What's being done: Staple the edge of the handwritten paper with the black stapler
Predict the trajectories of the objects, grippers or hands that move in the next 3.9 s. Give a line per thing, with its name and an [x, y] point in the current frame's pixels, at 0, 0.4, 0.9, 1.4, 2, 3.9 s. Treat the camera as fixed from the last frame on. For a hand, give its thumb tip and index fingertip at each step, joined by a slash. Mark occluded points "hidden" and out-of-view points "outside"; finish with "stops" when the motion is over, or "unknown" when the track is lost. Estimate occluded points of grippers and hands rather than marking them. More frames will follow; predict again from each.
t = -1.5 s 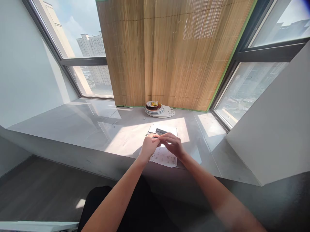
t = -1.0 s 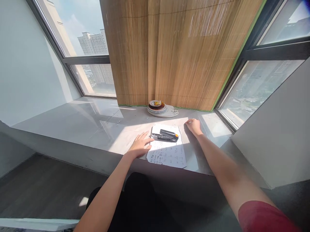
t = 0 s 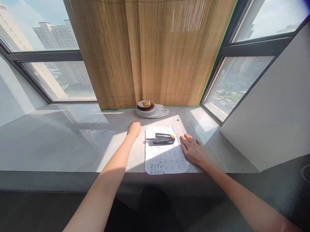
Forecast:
black stapler with orange button: [164, 139] [164, 139] [164, 139] [164, 139] [164, 139] [179, 139]
left hand: [140, 125]/[143, 124] [140, 123]/[143, 124] [144, 135]/[148, 132] [150, 140]/[152, 139] [151, 142]/[152, 140] [152, 152]/[156, 148]
right hand: [183, 145]/[181, 138] [183, 144]/[181, 137] [183, 144]/[181, 138] [183, 143]/[181, 138] [183, 143]/[181, 138] [184, 141]/[178, 132]

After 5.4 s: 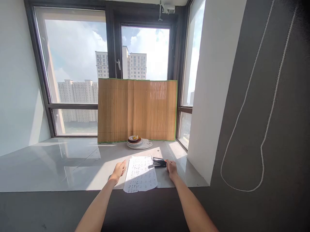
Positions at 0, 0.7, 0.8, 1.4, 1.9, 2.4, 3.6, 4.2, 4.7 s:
handwritten white paper: [141, 173] [141, 173] [141, 173] [141, 173] [141, 173] [141, 173] [145, 179] [149, 184] [149, 185]
left hand: [128, 159]/[120, 168] [129, 163]/[120, 168] [129, 163]/[120, 168] [127, 161]/[119, 167] [127, 161]/[118, 168] [128, 161]/[119, 168] [142, 181]/[145, 176] [151, 175]/[154, 169] [152, 174]/[154, 169]
right hand: [164, 157]/[167, 165] [164, 162]/[172, 166] [164, 162]/[171, 166] [161, 159]/[169, 165] [161, 159]/[168, 166] [161, 159]/[168, 166] [162, 166]/[158, 160] [162, 163]/[156, 156] [160, 163]/[155, 157]

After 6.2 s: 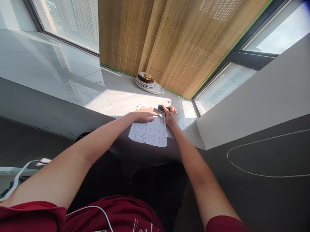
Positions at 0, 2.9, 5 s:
handwritten white paper: [150, 127] [159, 124] [148, 118]
left hand: [154, 120]/[158, 116] [107, 97]/[108, 95] [138, 110]/[142, 107]
right hand: [167, 113]/[162, 106] [170, 107]/[168, 108] unknown

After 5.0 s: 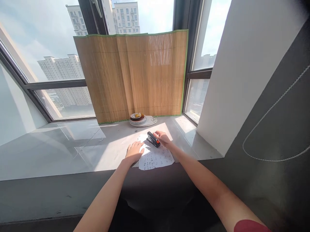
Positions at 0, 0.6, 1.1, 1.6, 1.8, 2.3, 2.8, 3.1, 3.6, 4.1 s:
left hand: [143, 148]/[145, 144] [144, 147]/[143, 142] [144, 148]/[141, 140] [143, 148]/[140, 140] [144, 147]/[142, 140] [139, 142]/[141, 139] [140, 142]/[142, 140] [149, 144]/[148, 143] [152, 146]/[150, 144] [149, 145]/[148, 145]

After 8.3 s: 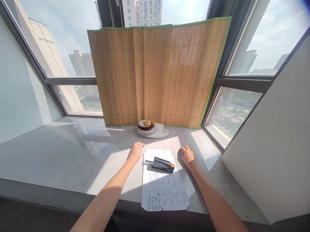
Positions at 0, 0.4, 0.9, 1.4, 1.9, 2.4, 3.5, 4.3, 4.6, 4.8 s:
left hand: [141, 147]/[145, 146] [141, 146]/[144, 146] [143, 145]/[145, 145] [141, 147]/[145, 146] [149, 155]/[152, 150] [153, 162]/[154, 161] [151, 156]/[149, 155] [154, 164]/[154, 163] stops
right hand: [183, 149]/[180, 151] [181, 150]/[177, 149] [185, 148]/[182, 145] [186, 148]/[184, 145] [164, 169]/[161, 161] [165, 168]/[162, 162] [165, 167]/[162, 161] [165, 167]/[163, 162] [167, 163]/[166, 160] [167, 164]/[167, 161]

